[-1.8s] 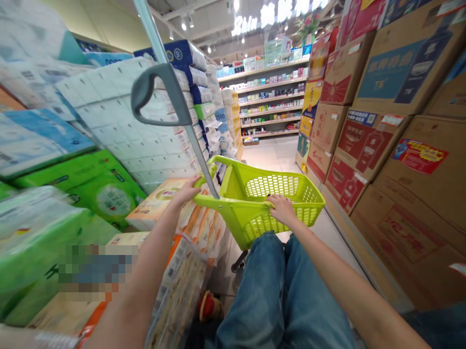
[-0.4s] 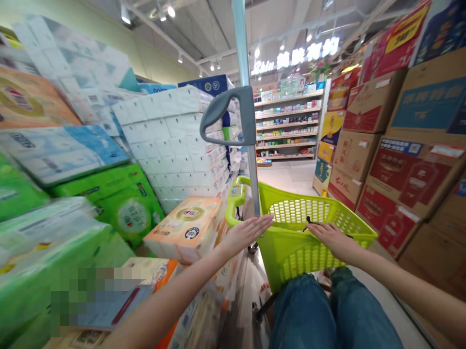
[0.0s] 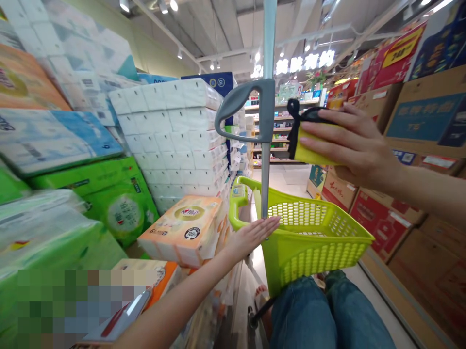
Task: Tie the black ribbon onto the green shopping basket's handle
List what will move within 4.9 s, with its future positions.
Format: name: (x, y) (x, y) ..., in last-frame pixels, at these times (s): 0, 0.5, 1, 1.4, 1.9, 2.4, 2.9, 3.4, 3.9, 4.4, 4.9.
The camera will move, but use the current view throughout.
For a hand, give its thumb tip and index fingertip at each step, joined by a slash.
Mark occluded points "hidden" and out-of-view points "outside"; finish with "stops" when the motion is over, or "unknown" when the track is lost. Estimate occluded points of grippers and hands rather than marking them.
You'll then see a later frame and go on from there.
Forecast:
yellow sponge with black ribbon: (315, 136) (270, 166) (271, 150) (268, 173) (268, 166) (267, 190) (268, 197) (270, 200) (269, 182) (271, 155) (272, 151)
right hand: (324, 152)/(299, 144) (272, 186)/(251, 184) (274, 173)/(251, 172) (274, 191)/(254, 194) (272, 185)/(253, 191) (272, 206)/(255, 210) (273, 214)/(256, 215) (272, 215)/(256, 215) (271, 198)/(253, 204) (272, 176)/(252, 178) (274, 172)/(255, 175)

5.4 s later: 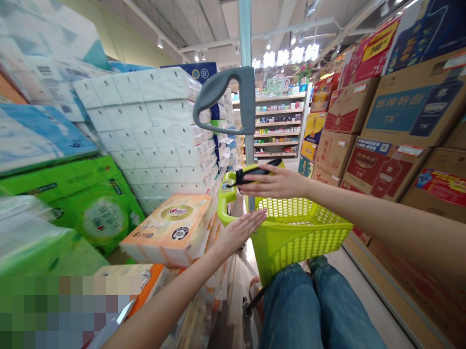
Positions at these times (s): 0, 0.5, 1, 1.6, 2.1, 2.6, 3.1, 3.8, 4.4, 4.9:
yellow sponge with black ribbon: (256, 174) (256, 191) (257, 193) (256, 193) (255, 169) (254, 147) (256, 143) (256, 184) (258, 186) (259, 155)
right hand: (260, 191)/(243, 197) (261, 207)/(246, 211) (259, 206)/(243, 209) (259, 206)/(243, 211) (258, 188)/(241, 194) (257, 170)/(240, 175) (259, 165)/(241, 167) (260, 199)/(244, 206) (260, 201)/(244, 207) (262, 176)/(243, 182)

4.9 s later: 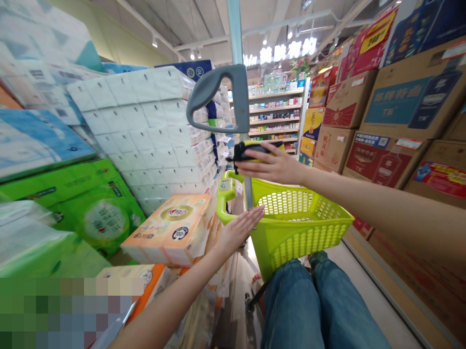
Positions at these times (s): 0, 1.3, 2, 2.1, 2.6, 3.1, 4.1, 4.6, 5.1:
yellow sponge with black ribbon: (255, 153) (256, 190) (254, 175) (253, 146) (253, 171) (255, 191) (251, 157) (252, 169) (253, 138)
right hand: (259, 174)/(240, 181) (261, 202)/(245, 208) (260, 189)/(245, 199) (258, 167)/(240, 177) (261, 187)/(245, 198) (261, 203)/(247, 213) (260, 175)/(241, 185) (259, 187)/(241, 194) (259, 161)/(237, 163)

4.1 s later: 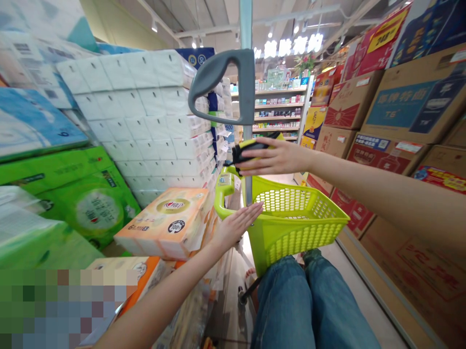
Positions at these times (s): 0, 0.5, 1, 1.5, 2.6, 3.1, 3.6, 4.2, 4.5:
yellow sponge with black ribbon: (253, 151) (254, 164) (258, 131) (254, 170) (284, 218) (300, 224) (297, 223) (293, 226) (306, 226)
left hand: (242, 221)/(260, 210) (242, 221)/(260, 210) (241, 222)/(262, 211) (241, 221)/(261, 211) (262, 231)/(266, 211) (265, 237)/(267, 213) (259, 234)/(265, 211) stops
right hand: (262, 170)/(242, 180) (260, 182)/(241, 189) (262, 156)/(239, 157) (263, 188)/(245, 200) (291, 231)/(273, 213) (307, 237)/(290, 219) (303, 238)/(288, 218) (299, 241)/(284, 221) (310, 241)/(295, 221)

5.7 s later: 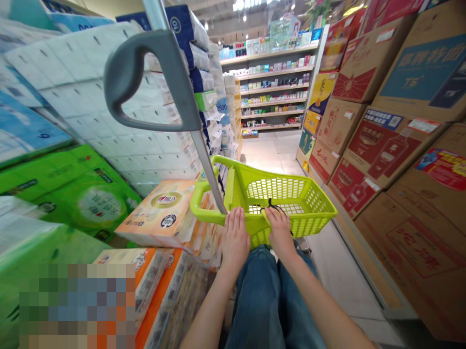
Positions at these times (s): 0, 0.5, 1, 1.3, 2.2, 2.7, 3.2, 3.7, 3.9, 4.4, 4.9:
yellow sponge with black ribbon: (273, 214) (285, 214) (256, 214) (269, 215) (264, 214) (288, 214) (258, 214) (290, 214) (284, 213) (265, 215) (289, 214)
right hand: (275, 229)/(264, 209) (288, 231)/(276, 208) (254, 229)/(243, 209) (273, 231)/(261, 210) (267, 230)/(255, 210) (287, 230)/(278, 209) (260, 231)/(249, 210) (292, 230)/(280, 210) (281, 230)/(274, 209) (269, 232)/(257, 210) (287, 230)/(279, 208)

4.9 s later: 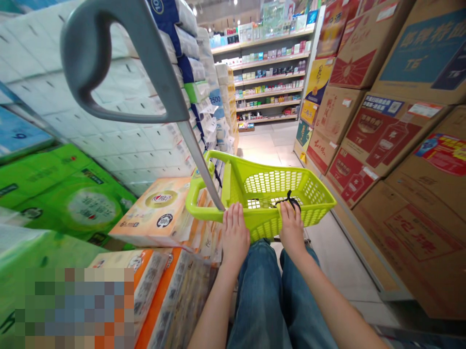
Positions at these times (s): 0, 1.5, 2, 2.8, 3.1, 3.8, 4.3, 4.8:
yellow sponge with black ribbon: (288, 207) (255, 210) (288, 208) (261, 210) (280, 208) (255, 209) (262, 209) (291, 207)
right hand: (286, 224)/(278, 202) (256, 227)/(245, 205) (292, 225)/(279, 204) (265, 228)/(252, 206) (284, 227)/(272, 204) (254, 226)/(244, 205) (266, 228)/(254, 205) (294, 225)/(284, 202)

